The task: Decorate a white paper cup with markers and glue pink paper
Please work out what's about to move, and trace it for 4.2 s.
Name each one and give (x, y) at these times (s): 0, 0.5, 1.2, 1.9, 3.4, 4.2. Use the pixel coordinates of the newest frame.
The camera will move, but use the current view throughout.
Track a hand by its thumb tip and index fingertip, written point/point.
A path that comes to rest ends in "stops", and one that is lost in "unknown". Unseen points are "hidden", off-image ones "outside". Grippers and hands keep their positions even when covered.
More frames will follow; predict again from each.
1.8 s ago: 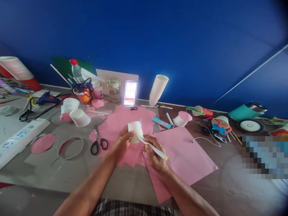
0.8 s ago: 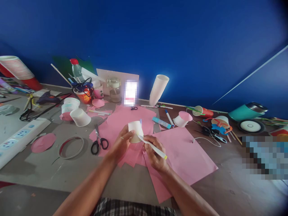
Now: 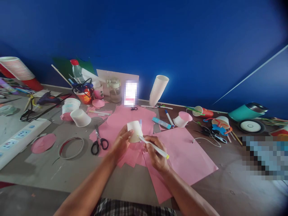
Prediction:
white marker with yellow end: (154, 147) (152, 147) (153, 147) (155, 146) (160, 141) (152, 143)
right hand: (148, 143)/(145, 140) (146, 144)/(144, 140) (147, 144)/(144, 140) (149, 142)/(146, 139) (157, 138)/(152, 131) (147, 140)/(145, 131)

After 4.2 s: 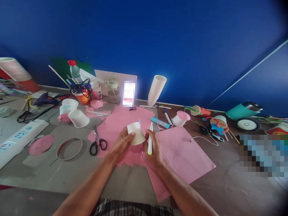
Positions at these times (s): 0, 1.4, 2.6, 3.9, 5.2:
white marker with yellow end: (150, 142) (157, 141) stops
right hand: (146, 140)/(144, 131) (152, 136)/(148, 136) (151, 136)/(147, 137) stops

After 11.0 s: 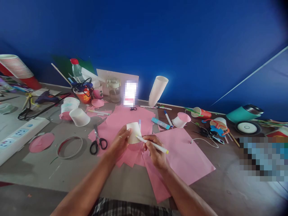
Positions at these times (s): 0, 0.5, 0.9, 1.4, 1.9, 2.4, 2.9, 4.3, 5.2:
right hand: (147, 140)/(144, 140) (148, 139)/(145, 140) (148, 139)/(145, 139) (147, 140)/(144, 140) (149, 139)/(146, 140) (149, 138)/(147, 139) (149, 138)/(146, 139) (144, 140)/(147, 131) (148, 144)/(146, 135)

